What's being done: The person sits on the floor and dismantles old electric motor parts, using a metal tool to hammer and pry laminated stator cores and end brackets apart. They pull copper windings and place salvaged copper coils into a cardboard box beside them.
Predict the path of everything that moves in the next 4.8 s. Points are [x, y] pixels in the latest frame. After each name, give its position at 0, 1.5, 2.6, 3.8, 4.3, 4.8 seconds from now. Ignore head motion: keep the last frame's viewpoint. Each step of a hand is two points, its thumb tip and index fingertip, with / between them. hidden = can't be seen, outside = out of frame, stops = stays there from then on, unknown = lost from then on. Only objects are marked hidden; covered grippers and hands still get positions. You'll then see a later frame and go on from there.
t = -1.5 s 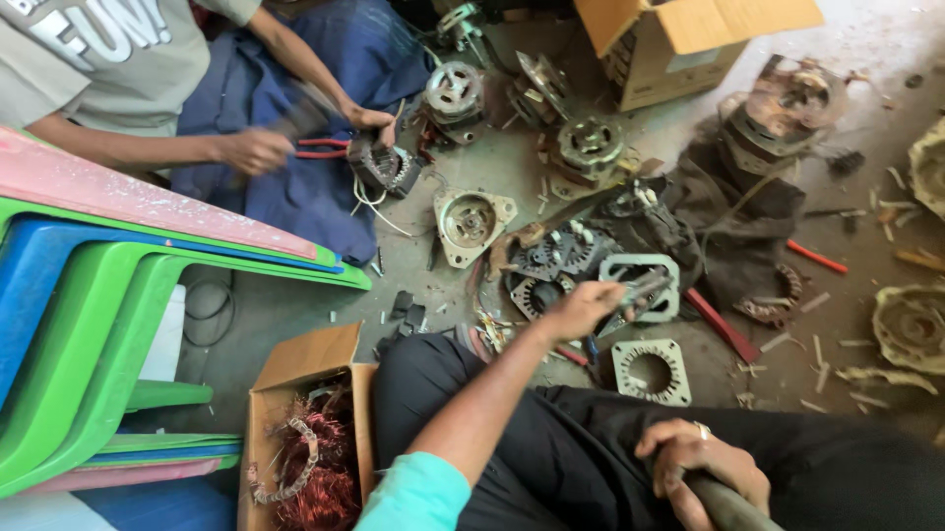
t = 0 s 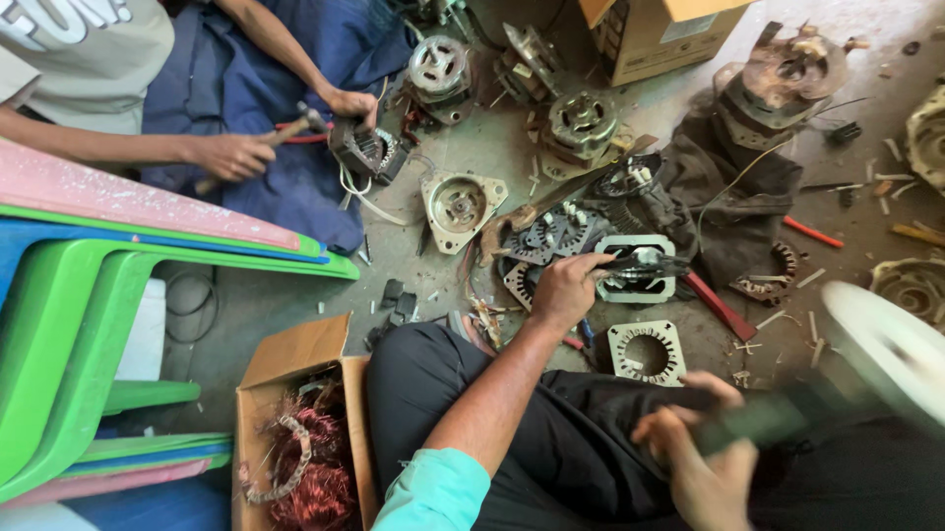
flanged metal shaft: [805, 406] [841, 454] [840, 514] [757, 414] [870, 516] [674, 347]
right hand: [662, 413]/[681, 379] [772, 447]/[774, 432] [725, 454]/[751, 449] [640, 430]/[647, 417] [759, 466]/[817, 449] [634, 419]/[642, 413]

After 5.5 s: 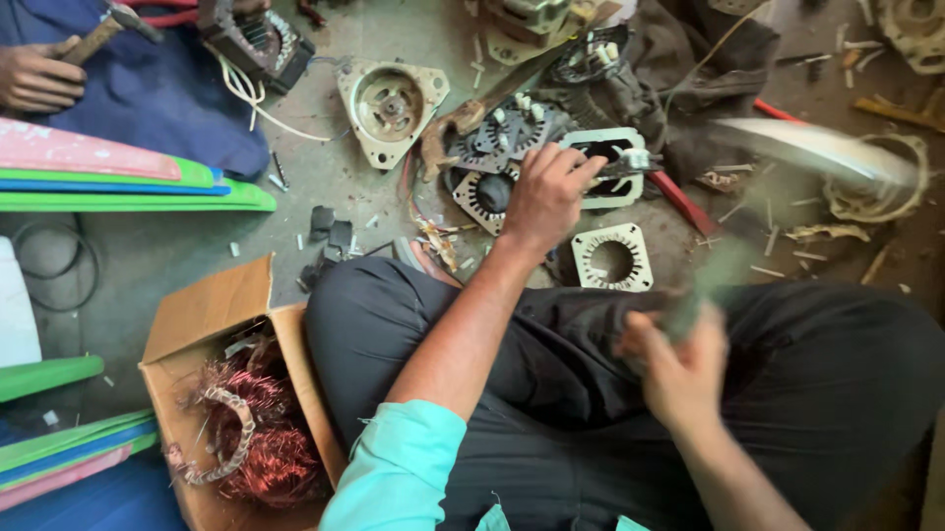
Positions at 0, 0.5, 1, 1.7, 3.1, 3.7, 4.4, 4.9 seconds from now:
flanged metal shaft: [731, 251] [822, 471] [643, 241] [727, 242] [840, 421] [679, 253] [597, 248] [788, 446]
left hand: [579, 179]/[602, 160] [591, 180]/[600, 162] [569, 186]/[596, 172] [593, 180]/[589, 162] [584, 173]/[576, 156] [576, 181]/[575, 163] [555, 179]/[574, 169] [582, 177]/[574, 163]
right hand: [635, 321]/[659, 302] [735, 457]/[770, 385] [618, 306]/[619, 312] [649, 298]/[638, 326] [696, 379]/[733, 356] [614, 346]/[632, 305] [573, 337]/[580, 322] [639, 370]/[649, 372]

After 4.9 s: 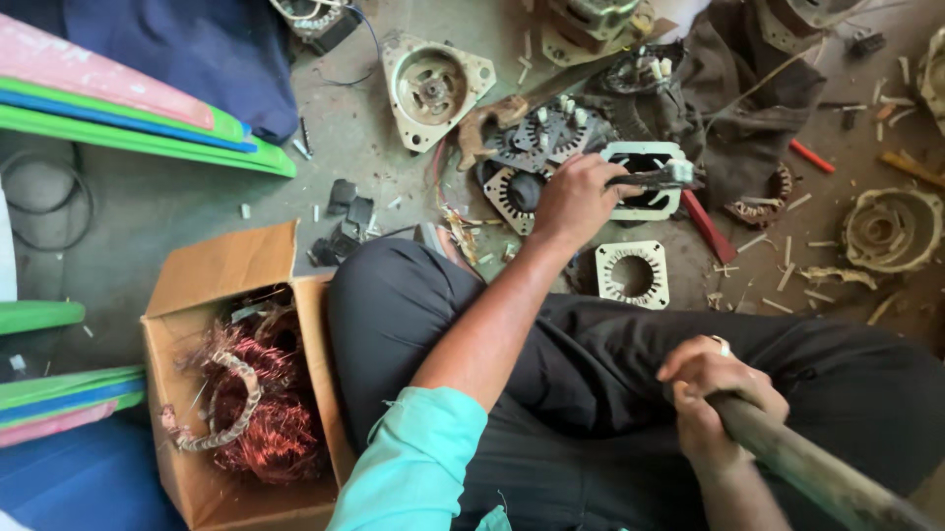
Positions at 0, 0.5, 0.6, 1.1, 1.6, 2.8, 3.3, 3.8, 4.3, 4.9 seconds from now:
flanged metal shaft: [834, 479] [772, 282] [857, 379] [798, 341] [701, 296] [683, 288] stops
left hand: [628, 189]/[621, 173] [627, 184]/[621, 167] [618, 185]/[617, 166] [616, 191]/[627, 172] [632, 192]/[622, 145] [640, 191]/[634, 161] [635, 195]/[626, 157] [635, 204]/[635, 159] [632, 210]/[634, 152] [634, 213]/[642, 138]
right hand: [681, 387]/[691, 390] [668, 351]/[677, 333] [708, 369]/[750, 343] [641, 343]/[655, 315] [657, 312]/[655, 319] [655, 302]/[645, 307] stops

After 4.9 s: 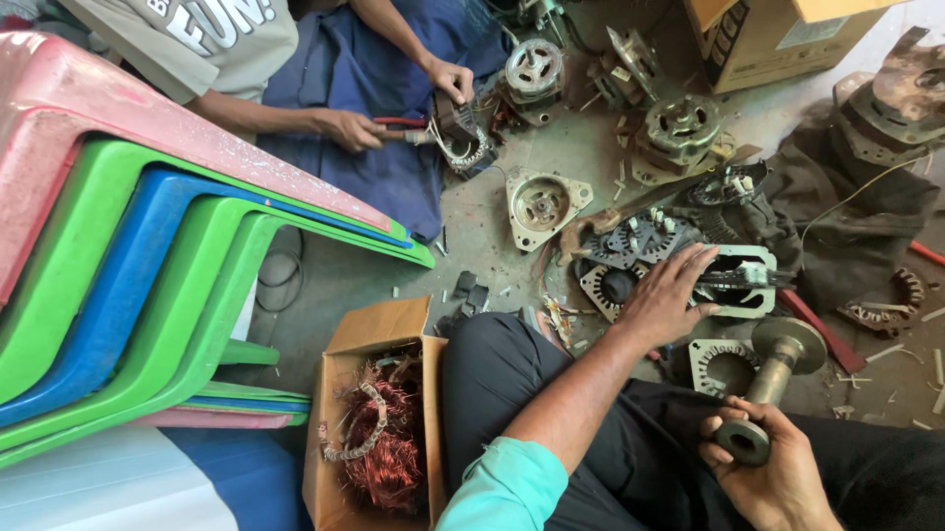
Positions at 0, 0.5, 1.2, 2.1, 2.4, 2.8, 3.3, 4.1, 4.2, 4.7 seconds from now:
flanged metal shaft: [768, 382] [767, 384] [931, 455] [819, 360] [808, 349] [844, 276] [813, 254] stops
slotted laminated stator core: [741, 277] [742, 280] [740, 278] [735, 267] [725, 267] [627, 252] [648, 263] [704, 294] [703, 290] [701, 282]
left hand: [716, 310]/[715, 242] [717, 312]/[715, 252] [690, 283]/[710, 268] [718, 278]/[703, 253] [713, 255]/[714, 266] [638, 260]/[635, 258] [671, 280]/[651, 270] [713, 332]/[686, 313] [715, 325]/[689, 307] [703, 310]/[688, 293]
right hand: [743, 403]/[734, 403] [744, 403]/[737, 405] [862, 460]/[820, 425] [742, 425]/[738, 412] [753, 407]/[749, 404] [802, 327]/[807, 334] [733, 296]/[745, 265] [715, 299]/[720, 270] [717, 297]/[721, 271] [720, 288]/[723, 270]

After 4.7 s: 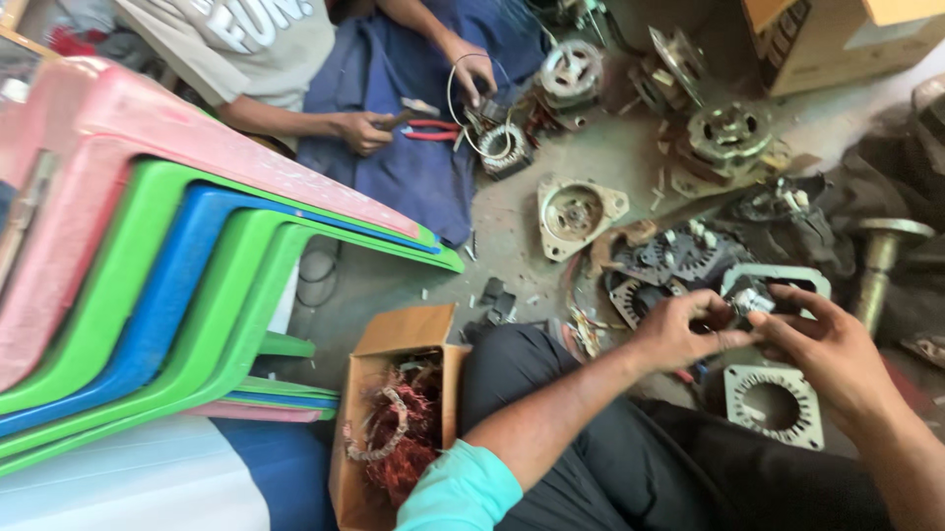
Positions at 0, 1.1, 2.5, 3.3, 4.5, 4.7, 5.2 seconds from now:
slotted laminated stator core: [741, 310] [758, 308] [743, 310] [757, 317] [736, 332] [736, 324] [729, 328]
left hand: [742, 341]/[726, 320] [745, 341]/[737, 318] [743, 354]/[724, 325] [712, 328]/[733, 304] [733, 342]/[730, 321] [727, 338]/[718, 291] [672, 269]/[722, 306]
right hand: [762, 318]/[768, 297] [750, 329]/[751, 330] [758, 326]/[747, 317] [766, 331]/[805, 307] [757, 348]/[762, 327] [761, 348]/[772, 327] [745, 408]/[732, 365]

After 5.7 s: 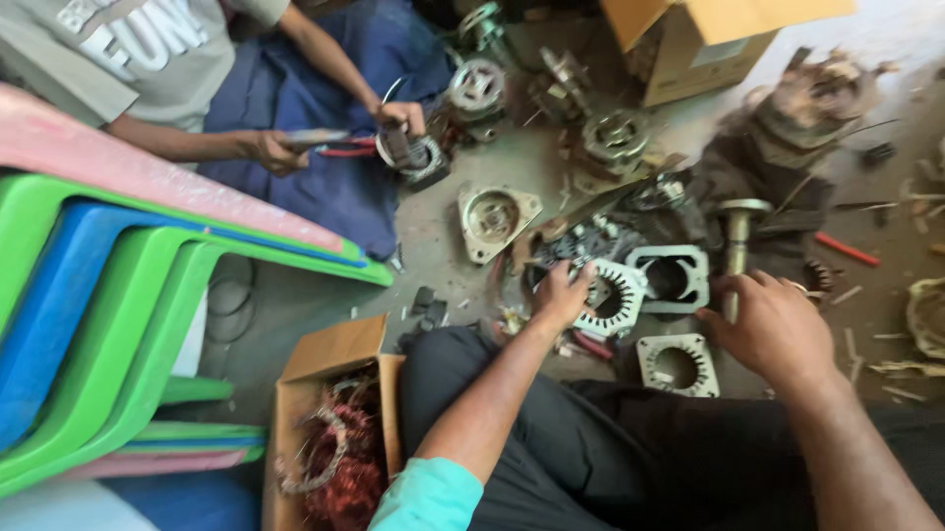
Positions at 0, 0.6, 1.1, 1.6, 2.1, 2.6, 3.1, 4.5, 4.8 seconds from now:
flanged metal shaft: [735, 258] [736, 261] [751, 255] [751, 272] [718, 297] [735, 303] [745, 286] [704, 281] [716, 282]
slotted laminated stator core: [605, 296] [615, 264] [604, 262] [604, 250] [602, 246] [602, 246] [603, 249] [612, 254] [602, 247]
left hand: [592, 265]/[585, 267] [592, 255]/[591, 253] [603, 272]/[578, 258] [605, 261]/[580, 230] [590, 254]/[573, 233] [585, 256]/[568, 238] stops
right hand: [698, 313]/[723, 287] [718, 318]/[753, 309] [731, 306]/[745, 322] [746, 327]/[750, 306] [707, 333]/[723, 323] [719, 332]/[729, 329] [733, 327]/[740, 336] [708, 324]/[728, 329] [709, 319]/[722, 325]

